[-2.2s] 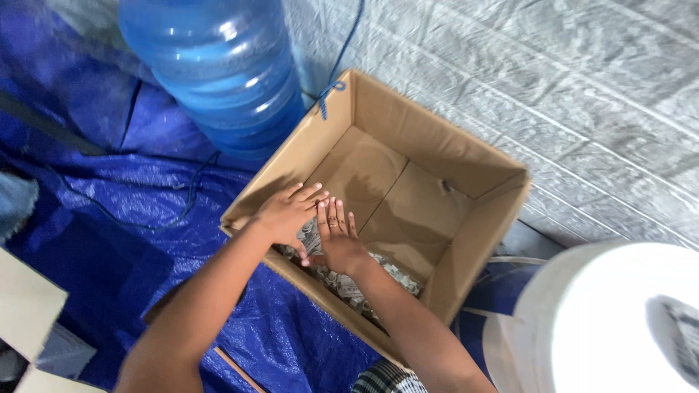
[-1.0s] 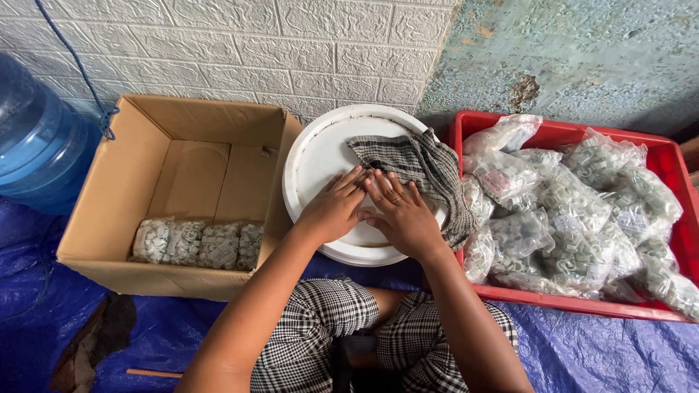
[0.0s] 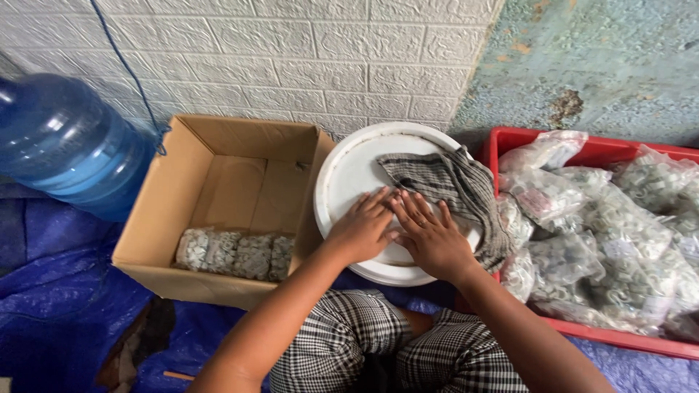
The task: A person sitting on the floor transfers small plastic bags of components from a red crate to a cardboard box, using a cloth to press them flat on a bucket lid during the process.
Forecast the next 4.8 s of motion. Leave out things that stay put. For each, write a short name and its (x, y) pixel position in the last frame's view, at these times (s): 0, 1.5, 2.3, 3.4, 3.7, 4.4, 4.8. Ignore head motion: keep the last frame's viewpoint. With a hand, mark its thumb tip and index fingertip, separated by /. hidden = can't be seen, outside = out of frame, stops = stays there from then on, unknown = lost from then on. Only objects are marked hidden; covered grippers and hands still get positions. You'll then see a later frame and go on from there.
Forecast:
small clear bag of grey clips: (566, 258) (566, 258) (562, 268) (568, 253) (469, 232) (419, 223) (421, 225)
left hand: (395, 237)/(393, 210) (583, 286)/(596, 246) (544, 287)/(553, 247) (541, 279)/(566, 222) (452, 256)/(462, 204) (409, 243)/(419, 200) (429, 250)/(423, 194)
right hand: (396, 240)/(395, 203) (589, 294)/(601, 246) (573, 290)/(575, 248) (564, 286)/(583, 227) (469, 258)/(476, 206) (415, 245)/(427, 192) (443, 246)/(427, 194)

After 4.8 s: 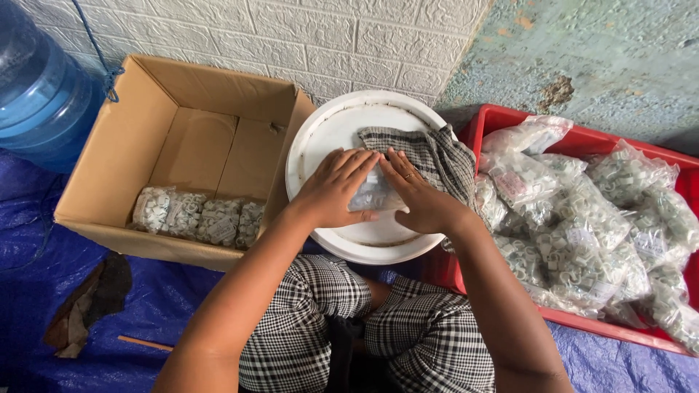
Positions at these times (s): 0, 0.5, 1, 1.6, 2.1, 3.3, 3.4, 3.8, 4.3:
grey checkered cloth: (437, 158) (432, 148) (437, 147) (433, 192) (432, 195) (436, 184) (436, 185) (438, 184) (436, 195)
small clear bag of grey clips: (375, 191) (382, 190) (383, 185) (376, 187) (383, 174) hidden hidden hidden (373, 183)
left hand: (379, 218)/(378, 156) (377, 208)/(393, 164) (375, 208)/(392, 172) (376, 210)/(371, 151) (366, 204)/(369, 136) (369, 193)/(369, 144) (371, 191)/(365, 143) (380, 200)/(368, 147) (370, 204)/(369, 140)
right hand: (397, 214)/(383, 157) (425, 183)/(389, 157) (413, 168)/(389, 141) (373, 209)/(373, 179) (348, 237)/(371, 182) (360, 178)/(376, 138) (353, 172)/(376, 134) (365, 179)/(375, 142) (358, 225)/(369, 170)

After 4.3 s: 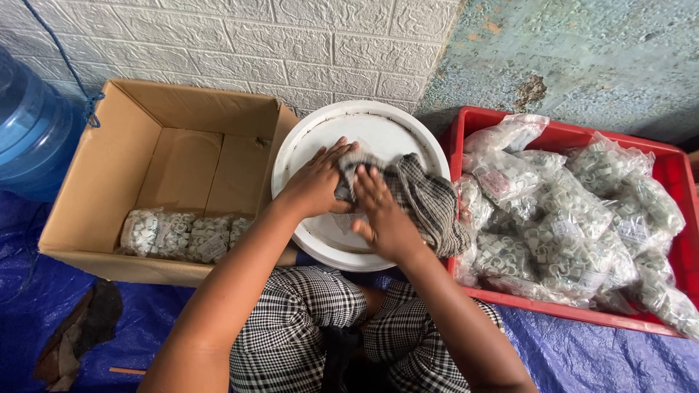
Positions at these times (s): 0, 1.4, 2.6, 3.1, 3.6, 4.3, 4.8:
grey checkered cloth: (417, 199) (413, 202) (415, 197) (418, 203) (419, 201) (428, 186) (422, 183)
small clear bag of grey clips: (358, 191) (364, 172) (365, 167) (365, 168) (364, 165) (365, 192) (359, 195)
left hand: (356, 212)/(353, 151) (364, 215)/(350, 147) (358, 219)/(348, 148) (359, 182)/(351, 147) (359, 185)/(348, 147) (355, 174)/(349, 150) (357, 172)/(350, 151)
right hand: (345, 231)/(354, 178) (337, 239)/(353, 184) (347, 228)/(351, 178) (353, 249)/(354, 192) (341, 230)/(350, 183) (358, 154)/(356, 134) (358, 169)/(355, 140)

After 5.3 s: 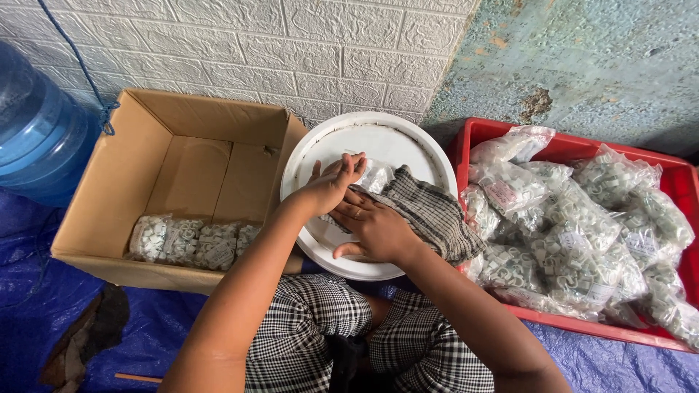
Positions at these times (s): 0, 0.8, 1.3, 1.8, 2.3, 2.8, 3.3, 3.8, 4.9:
grey checkered cloth: (424, 214) (419, 215) (422, 217) (443, 210) (436, 187) (434, 191) (436, 192) (391, 144) (420, 213)
small clear bag of grey clips: (369, 181) (369, 185) (372, 184) (369, 203) (370, 212) (369, 209) (367, 201) stops
left hand: (349, 150)/(369, 154) (364, 173)/(356, 184) (362, 172)/(361, 183) (375, 198)/(343, 147) (366, 199)/(333, 149) (367, 198)/(358, 161) (363, 186)/(350, 154) (356, 182)/(342, 152) (353, 183)/(342, 150)
right hand: (333, 260)/(331, 211) (332, 225)/(326, 219) (350, 224)/(338, 219) (388, 168)/(380, 161) (363, 176)/(355, 171) (379, 186)/(363, 174) (382, 197)/(367, 179) (398, 91)/(395, 64) (384, 168)/(366, 151)

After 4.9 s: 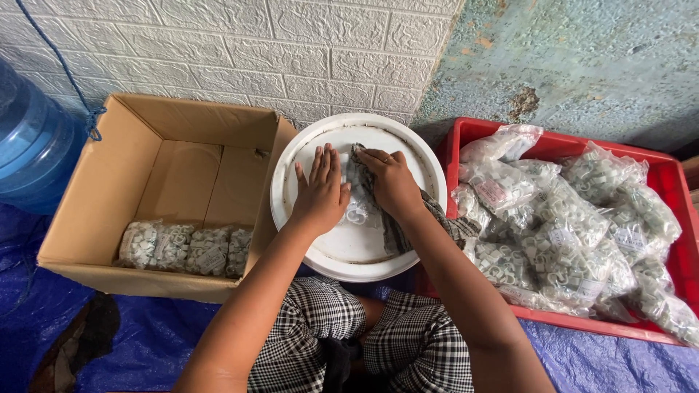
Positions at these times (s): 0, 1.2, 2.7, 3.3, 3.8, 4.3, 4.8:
grey checkered cloth: (413, 213) (414, 197) (414, 197) (409, 212) (411, 215) stops
left hand: (346, 185)/(334, 151) (354, 192)/(344, 166) (365, 223)/(349, 179) (371, 223)/(349, 171) (367, 227)/(344, 169) (368, 230)/(343, 165) (365, 236)/(346, 161)
right hand: (376, 169)/(358, 152) (349, 211)/(352, 162) (351, 261)/(349, 192) (390, 167)/(381, 151) (365, 206)/(357, 180) (367, 212)/(359, 185) (377, 226)/(362, 213)

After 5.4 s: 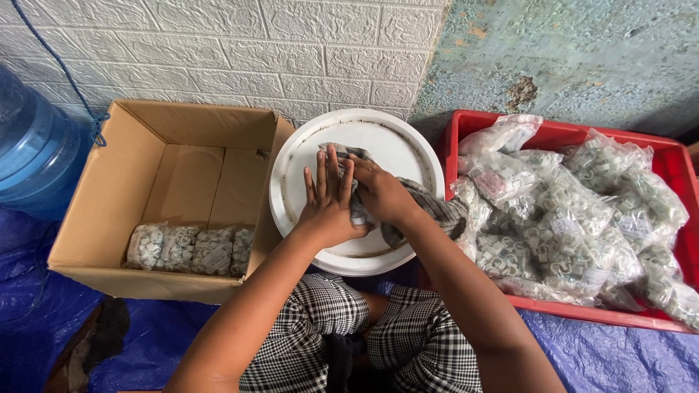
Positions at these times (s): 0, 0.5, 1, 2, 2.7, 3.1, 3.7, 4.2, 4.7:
small clear bag of grey clips: (360, 212) (364, 206) hidden hidden (362, 187) (358, 183) hidden hidden hidden
left hand: (368, 226)/(347, 158) (369, 225)/(351, 160) (364, 221)/(346, 157) (349, 189)/(343, 159) (338, 172)/(340, 156) (369, 199)/(340, 157) (384, 223)/(352, 157) (385, 220)/(348, 154) (384, 230)/(350, 156)
right hand: (361, 185)/(342, 169) (345, 175)/(340, 184) (361, 203)/(354, 186) (359, 206)/(354, 185) (370, 234)/(357, 221) (367, 214)/(359, 187) (357, 189)/(346, 171) (351, 180)/(349, 159) (370, 194)/(364, 169)

